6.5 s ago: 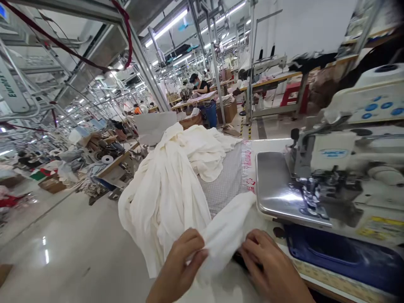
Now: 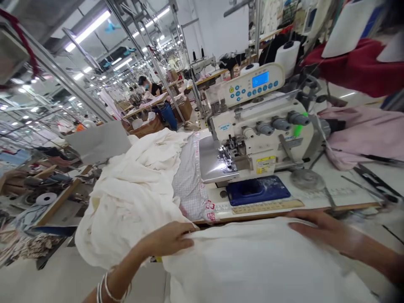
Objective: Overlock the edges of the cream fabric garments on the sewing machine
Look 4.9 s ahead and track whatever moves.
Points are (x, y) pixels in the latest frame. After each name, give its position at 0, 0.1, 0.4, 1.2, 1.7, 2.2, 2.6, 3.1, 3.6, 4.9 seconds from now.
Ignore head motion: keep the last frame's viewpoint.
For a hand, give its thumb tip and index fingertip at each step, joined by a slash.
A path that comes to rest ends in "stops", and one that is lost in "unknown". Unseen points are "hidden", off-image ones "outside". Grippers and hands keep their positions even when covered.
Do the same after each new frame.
cream fabric garment: (252, 265) (258, 270) (264, 277) (210, 223) (187, 195) (186, 192) (187, 194) (190, 193) (209, 192) (208, 190)
left hand: (191, 243)/(195, 240) (196, 245)/(203, 241) (228, 288)/(234, 278) (149, 167)/(149, 175) (227, 188)/(229, 176) (226, 179)/(220, 168) (237, 179)/(232, 166) (228, 182)/(226, 166) (202, 199)/(205, 200) (177, 180)/(180, 178)

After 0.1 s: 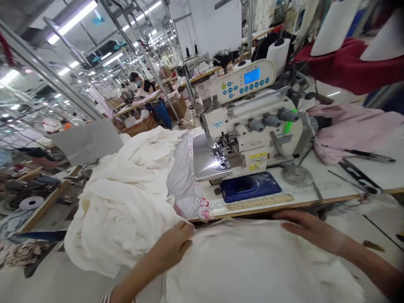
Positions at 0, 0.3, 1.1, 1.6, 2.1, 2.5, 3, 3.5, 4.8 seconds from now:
cream fabric garment: (252, 265) (258, 271) (204, 222) (181, 194) (180, 191) (182, 193) (184, 191) (203, 190) (202, 188)
left hand: (192, 244)/(199, 239) (223, 284)/(229, 274) (140, 167)/(141, 175) (221, 186)/(223, 174) (221, 177)/(215, 165) (231, 177)/(226, 164) (222, 180)/(220, 163) (196, 197)/(200, 198) (172, 179)/(174, 177)

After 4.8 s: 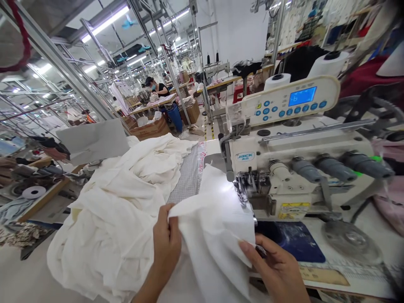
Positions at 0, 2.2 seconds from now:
cream fabric garment: (211, 236) (208, 225)

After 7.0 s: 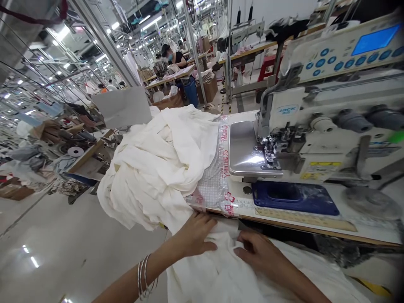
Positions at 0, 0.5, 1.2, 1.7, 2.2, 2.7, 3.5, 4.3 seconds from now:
cream fabric garment: (221, 257) (243, 203) (291, 257) (245, 219) (255, 215) (233, 211) (218, 173) (221, 173)
left hand: (217, 250)/(217, 230) (199, 176)/(191, 189) (194, 190)/(174, 201) (203, 160)/(197, 172) (222, 222)/(221, 220) (178, 186)/(182, 187) (265, 168)/(265, 155) (264, 169)/(280, 161)
right hand: (238, 245)/(241, 248) (319, 170)/(333, 175) unknown

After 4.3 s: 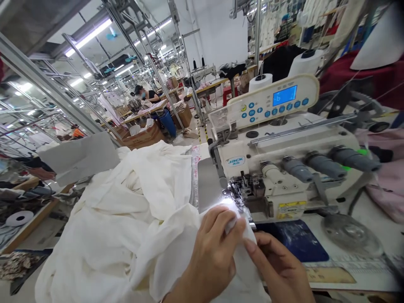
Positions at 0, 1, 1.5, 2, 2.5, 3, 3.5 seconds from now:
cream fabric garment: (186, 252) (189, 252) (188, 250) (221, 248) (215, 243) (220, 239) (217, 239)
left hand: (235, 236)/(249, 221) (236, 235)/(249, 215) (236, 233)/(249, 220) (195, 238)/(199, 232) (185, 224)/(191, 212) (199, 259)/(200, 254) (193, 253)/(197, 266)

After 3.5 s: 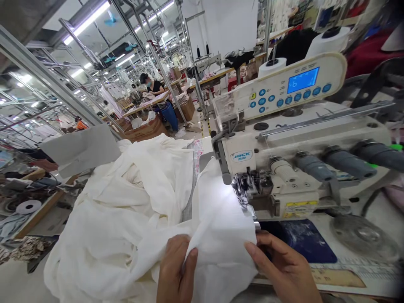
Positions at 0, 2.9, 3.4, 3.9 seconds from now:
cream fabric garment: (218, 236) (207, 216) (205, 213) (216, 231)
left hand: (192, 249)/(196, 262) (243, 236)/(251, 219) (231, 228)/(250, 217) (181, 249)/(183, 244)

